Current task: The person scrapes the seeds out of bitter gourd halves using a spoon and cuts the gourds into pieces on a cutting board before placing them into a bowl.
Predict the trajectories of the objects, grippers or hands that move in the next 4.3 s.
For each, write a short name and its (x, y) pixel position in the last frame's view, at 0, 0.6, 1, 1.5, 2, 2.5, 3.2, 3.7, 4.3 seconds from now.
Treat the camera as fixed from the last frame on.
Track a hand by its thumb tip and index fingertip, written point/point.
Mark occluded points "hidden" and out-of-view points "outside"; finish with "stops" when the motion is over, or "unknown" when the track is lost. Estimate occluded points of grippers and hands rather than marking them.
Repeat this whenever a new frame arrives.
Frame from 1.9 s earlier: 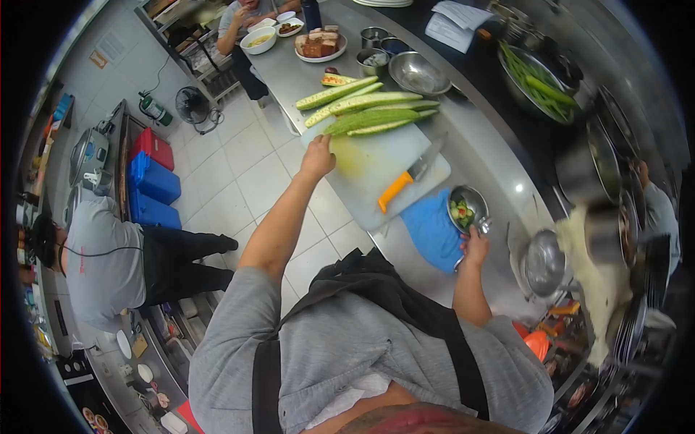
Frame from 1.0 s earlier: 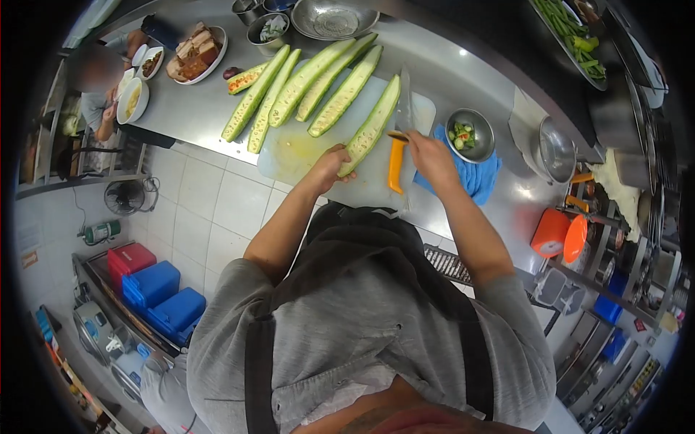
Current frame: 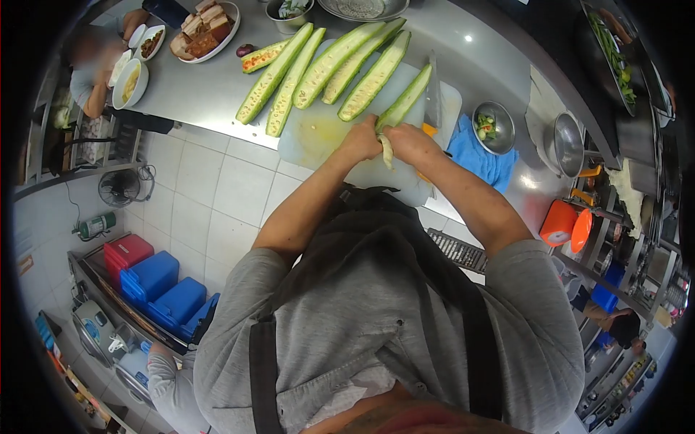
metal spoon: hidden hidden hidden hidden hidden (438, 148) (431, 140) (430, 142) (500, 127)
long bitter gourd half: (404, 102) (401, 103) (393, 93) (416, 103) (403, 115) (395, 106) (391, 89) (390, 88) (394, 104)
pale strip of gourd pith: (387, 150) (356, 138) (408, 127) (498, 126) (488, 129) stops
left hand: (378, 144)/(372, 122) (355, 101)/(367, 110) (367, 110)/(367, 99) (439, 70)/(437, 50) (394, 142)/(394, 130) (383, 149)/(378, 121) (356, 105)/(366, 113) (341, 95)/(359, 101) (356, 140)/(359, 131)
right hand: (393, 140)/(388, 138) (364, 146)/(369, 139) (408, 137)/(410, 125) (467, 116)/(484, 104) (429, 106)/(427, 115) (394, 133)/(390, 134) (380, 135)/(378, 135) (381, 128)/(377, 126) (494, 133)/(500, 126)

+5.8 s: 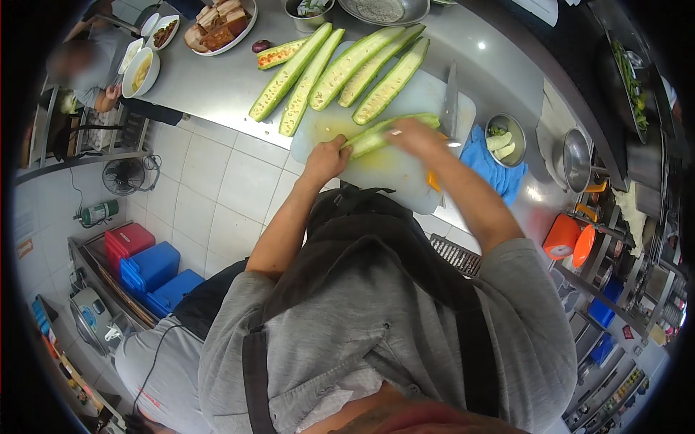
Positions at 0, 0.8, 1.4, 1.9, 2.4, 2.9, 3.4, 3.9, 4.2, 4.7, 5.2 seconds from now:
metal spoon: (421, 138) (422, 130) (449, 113) (437, 139) (432, 151) (444, 131) (423, 131) (415, 115) (437, 106) (454, 107) (441, 104)
long bitter gourd half: (386, 132) (389, 130) (372, 125) (425, 125) (414, 130) (380, 144) (377, 144) (366, 148) (368, 137) stops
left hand: (350, 150)/(342, 145) (356, 149)/(348, 151) (332, 128)/(336, 110) (402, 142)/(399, 124) (376, 155)/(373, 147) (356, 155)/(356, 145) (359, 154)/(359, 145) (350, 154)/(350, 149) (349, 146)/(348, 142) (342, 146)/(337, 142) (344, 148)/(342, 141)
right hand: (387, 133)/(397, 133) (389, 132)/(399, 130) (446, 115)/(453, 116) (435, 141)/(442, 149) (396, 143)/(408, 143) (409, 130)/(419, 128) (392, 141)/(400, 135) (381, 144)/(388, 137) (410, 119)/(419, 114) (421, 111)/(429, 108) (409, 115)/(419, 110)

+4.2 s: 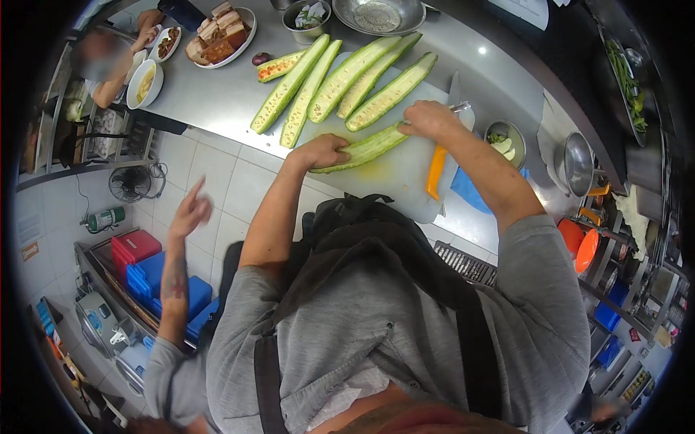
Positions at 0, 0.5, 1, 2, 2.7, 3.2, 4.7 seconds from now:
metal spoon: (434, 115) (451, 116) (438, 113) (447, 157) (434, 169) (432, 174) (535, 165)
long bitter gourd half: (366, 149) (370, 145) (366, 148) (247, 95) (268, 86) stops
short bitter gourd half: (280, 66) (280, 66) (280, 66) (280, 66) (275, 58) (245, 56) (538, 140)
left hand: (348, 158)/(347, 153) (341, 158)/(337, 153) (342, 159)/(341, 152) (233, 113)/(232, 104) (268, 67)/(276, 59) (232, 68)/(232, 64) (525, 127)/(522, 126)
right hand: (407, 129)/(416, 124) (419, 121)/(427, 118) (406, 126)/(416, 120) (446, 162)/(452, 154) (439, 175)/(440, 171) (437, 179)/(439, 179) (533, 150)/(527, 146)

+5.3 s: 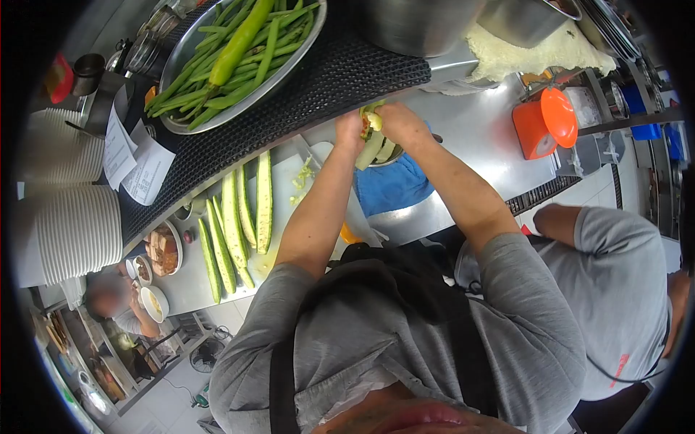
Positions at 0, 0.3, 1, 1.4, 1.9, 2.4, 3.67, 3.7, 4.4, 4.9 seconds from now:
metal spoon: (424, 132) (412, 130) (386, 124) (419, 136) (371, 160) (324, 213) (330, 201) (330, 200) (366, 165) (399, 131)
short bitter gourd half: (369, 115) (371, 113) (371, 113) (362, 107) (307, 211) (301, 255) (286, 190) (288, 186) (297, 153) (197, 227)
left hand: (358, 97)/(365, 97) (356, 91)/(368, 90) (360, 95)/(372, 91) (347, 79)/(355, 75) (294, 227)/(293, 217) (291, 271)/(287, 262) (303, 200)/(299, 191) (306, 194)/(302, 185) (311, 153)/(306, 146) (207, 226)/(202, 224)
right hand: (386, 122)/(378, 119) (389, 116)/(381, 112) (383, 124)/(378, 121) (398, 128)/(398, 124) (371, 165)/(370, 152) (306, 236)/(303, 232) (323, 205)/(321, 187) (322, 204)/(321, 187) (346, 170)/(354, 165) (388, 139)/(394, 130)

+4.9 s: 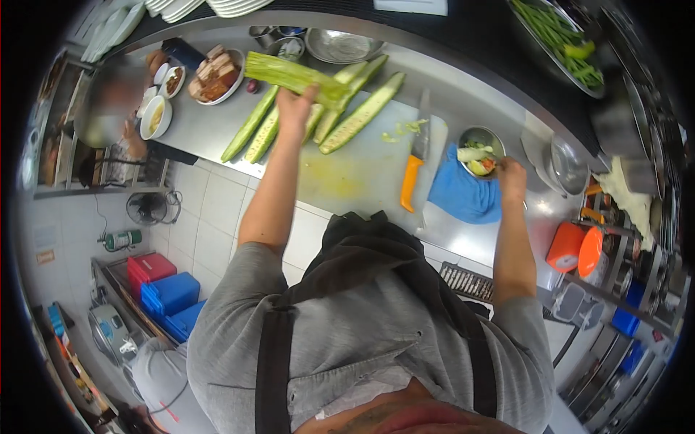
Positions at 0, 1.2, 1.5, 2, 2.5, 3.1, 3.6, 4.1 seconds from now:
metal spoon: (502, 165) (490, 150) (497, 153) (496, 165) (497, 162) (534, 159) (522, 160) (532, 158)
short bitter gourd half: (296, 79) (250, 107) stops
long bitter gourd half: (265, 132) (265, 132) (277, 116) (266, 113) (406, 129) (496, 136) (499, 126) (493, 124)
left hand: (315, 85)/(308, 80) (242, 116)/(242, 106) (255, 130)/(251, 117) (266, 147)/(265, 135) (385, 180)/(392, 140) (477, 167)/(484, 133) (490, 146)/(492, 119) (494, 115)/(492, 118)
right hand: (491, 162)/(498, 161) (487, 157)/(495, 154) (496, 158)/(498, 155) (498, 161)/(502, 164) (498, 158)/(498, 160) (517, 148)/(514, 144) (491, 150)/(493, 140) (490, 145)/(495, 134)

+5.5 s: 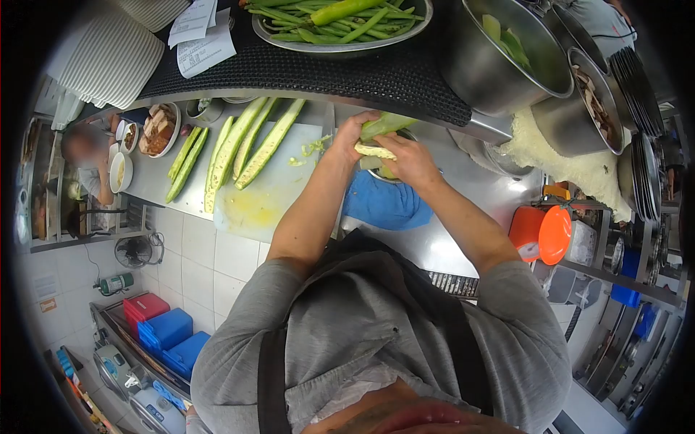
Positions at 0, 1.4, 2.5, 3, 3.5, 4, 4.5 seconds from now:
metal spoon: hidden (431, 134) (432, 162) (442, 155) (293, 193) (295, 174) (307, 165)
long bitter gourd half: (386, 125) (398, 143) (389, 120) (325, 140) (272, 207) (262, 211) (256, 207)
left hand: (376, 113)/(387, 114) (394, 175)/(391, 156) (375, 110)/(386, 109) (292, 178)/(296, 158) (251, 236)/(252, 242) (245, 232)/(243, 236) (232, 233)/(229, 235)
right hand: (381, 159)/(377, 139) (429, 135)/(433, 129) (384, 142)/(385, 142) (440, 155)/(444, 149) (278, 202)/(278, 192) (276, 189)/(278, 182) (282, 177)/(283, 168)

